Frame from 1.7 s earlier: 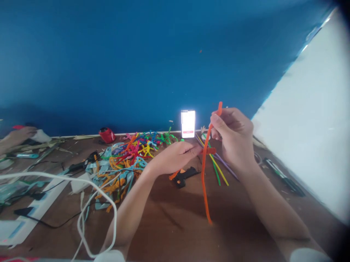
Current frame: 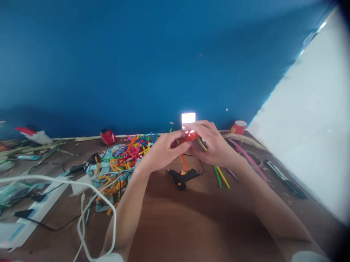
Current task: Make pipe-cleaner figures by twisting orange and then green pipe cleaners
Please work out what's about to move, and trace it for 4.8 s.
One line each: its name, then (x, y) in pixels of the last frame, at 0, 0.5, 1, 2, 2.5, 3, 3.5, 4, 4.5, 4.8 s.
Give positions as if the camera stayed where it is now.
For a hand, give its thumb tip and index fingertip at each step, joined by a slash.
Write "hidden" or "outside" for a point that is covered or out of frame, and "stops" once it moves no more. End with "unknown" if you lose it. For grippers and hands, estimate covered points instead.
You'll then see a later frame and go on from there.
orange pipe-cleaner figure with coiled head: (183, 152) (172, 132) (171, 140) (174, 142) (176, 148) (175, 151) (174, 150) (179, 153) (170, 142) (172, 149)
long orange pipe cleaner: (191, 135) (185, 127) (187, 130) (189, 126) (193, 127) (194, 130) (192, 130) (194, 128) (191, 128) (192, 123)
left hand: (191, 142)/(187, 147) (174, 123)/(175, 128) (180, 124)/(180, 132) (189, 133)/(186, 128) (188, 136)/(187, 124) (189, 138)/(188, 132) (181, 131)/(182, 141) (192, 143)/(189, 123) (192, 139)/(186, 126) (187, 152)/(183, 151)
right hand: (187, 147)/(182, 125) (193, 132)/(190, 129) (197, 129)/(195, 128) (199, 128)/(197, 127) (199, 129)/(200, 124) (202, 128)/(201, 127) (204, 127)/(203, 127) (207, 124)/(205, 126) (207, 123)/(206, 126) (212, 118)/(211, 122)

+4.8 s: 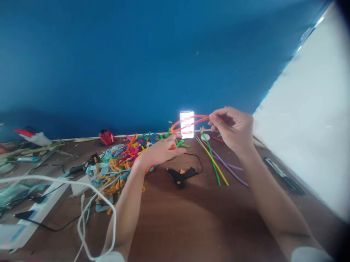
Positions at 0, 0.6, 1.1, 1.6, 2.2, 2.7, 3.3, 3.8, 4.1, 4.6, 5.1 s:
orange pipe-cleaner figure with coiled head: (171, 147) (174, 161) stops
long orange pipe cleaner: (191, 121) (186, 131) (189, 135) (189, 134) (190, 135) (190, 135) (189, 135) (194, 136) (196, 137) (202, 141) (202, 145)
left hand: (187, 151)/(183, 149) (175, 128)/(177, 122) (190, 140)/(190, 138) (186, 136)/(187, 140) (187, 136)/(184, 146) (185, 137)/(183, 148) (184, 136)/(182, 147) (192, 140)/(191, 144) (196, 139)/(193, 150) (198, 144)/(190, 157) (198, 149)/(190, 158)
right hand: (211, 116)/(210, 119) (200, 126)/(199, 129) (194, 133)/(192, 136) (194, 135)/(191, 130) (197, 134)/(191, 129) (196, 134)/(195, 136) (194, 135)/(191, 135) (197, 135)/(196, 135) (199, 138)/(195, 131) (208, 143)/(202, 136) (207, 146)/(203, 147)

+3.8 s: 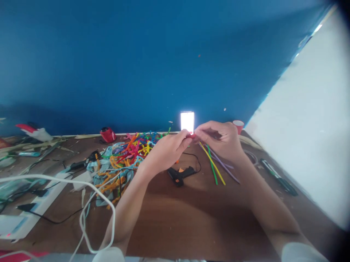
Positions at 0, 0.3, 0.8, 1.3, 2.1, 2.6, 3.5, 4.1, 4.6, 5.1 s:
long orange pipe cleaner: (193, 136) (195, 137) (200, 140) (200, 145) (192, 138) (195, 138) (185, 144) (188, 144) (187, 141) (190, 136)
left hand: (190, 139)/(190, 144) (194, 139)/(191, 149) (196, 144)/(188, 156) (196, 148)/(188, 157) (184, 144)/(182, 148) (195, 138)/(190, 148) (187, 143)/(185, 154) (190, 145)/(189, 154) (185, 141)/(185, 147) (181, 136)/(187, 138)
right hand: (196, 135)/(195, 135) (197, 138)/(193, 131) (205, 143)/(200, 136) (204, 146)/(201, 146) (197, 135)/(195, 138) (196, 138)/(194, 140) (191, 142)/(187, 144) (192, 143)/(191, 147) (192, 139)/(192, 145) (194, 134)/(195, 140)

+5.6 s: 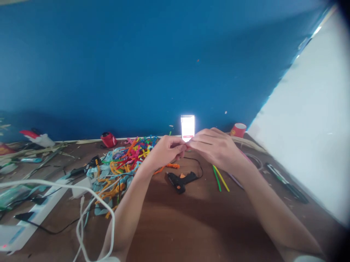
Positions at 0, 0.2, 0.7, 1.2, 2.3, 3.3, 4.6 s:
left hand: (187, 147)/(185, 154) (187, 149)/(185, 156) (185, 150)/(183, 159) (181, 149)/(181, 156) (183, 148)/(185, 152) (182, 145)/(188, 149) (186, 147)/(187, 144)
right hand: (195, 145)/(190, 147) (194, 147)/(193, 150) (196, 147)/(195, 153) (197, 144)/(195, 149) (189, 152)/(191, 157) (196, 144)/(192, 146) (192, 142)/(195, 151)

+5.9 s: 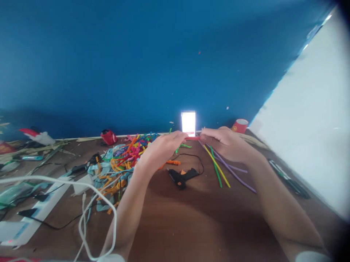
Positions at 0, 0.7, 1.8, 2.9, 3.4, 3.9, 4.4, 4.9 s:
orange pipe-cleaner figure with coiled head: (171, 162) (171, 162) (171, 162) (171, 162) (171, 162) (168, 160) (185, 136) (192, 137)
long orange pipe cleaner: (193, 138) (195, 139) (188, 141) (183, 138) (196, 119) (196, 122) (195, 120) (191, 125)
left hand: (179, 143)/(187, 140) (189, 144)/(190, 142) (175, 142)/(174, 150) (175, 140)/(174, 147) (169, 158)/(168, 158) (173, 156)/(171, 157) (183, 130)/(187, 129) (190, 135)/(192, 135)
right hand: (200, 136)/(204, 146) (198, 137)/(200, 146) (201, 138)/(198, 143) (194, 139)/(190, 140) (205, 126)/(201, 123) (203, 126)/(200, 127) (204, 128)/(205, 132) (198, 134)/(198, 138)

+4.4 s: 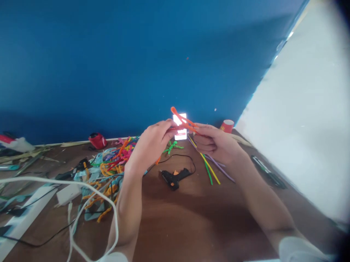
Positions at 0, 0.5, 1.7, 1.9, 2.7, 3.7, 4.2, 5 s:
orange pipe-cleaner figure with coiled head: (172, 135) (176, 139) (184, 138) (179, 135) (182, 138) (184, 132) stops
long orange pipe cleaner: (185, 122) (182, 126) (184, 124) (181, 124) (186, 126) (192, 129) (189, 127) (182, 121)
left hand: (175, 131)/(178, 131) (181, 136)/(182, 136) (189, 130)/(187, 126) (186, 128)/(184, 124) (189, 132)/(181, 128) (183, 126)/(185, 131) (189, 127)/(189, 129) (186, 123)/(186, 125)
right hand: (194, 129)/(195, 132) (188, 134)/(188, 138) (191, 131)/(191, 136) (188, 133)/(187, 135) (190, 128)/(196, 138) (193, 127)/(189, 133) (194, 125)/(192, 133) (195, 126)/(194, 131)

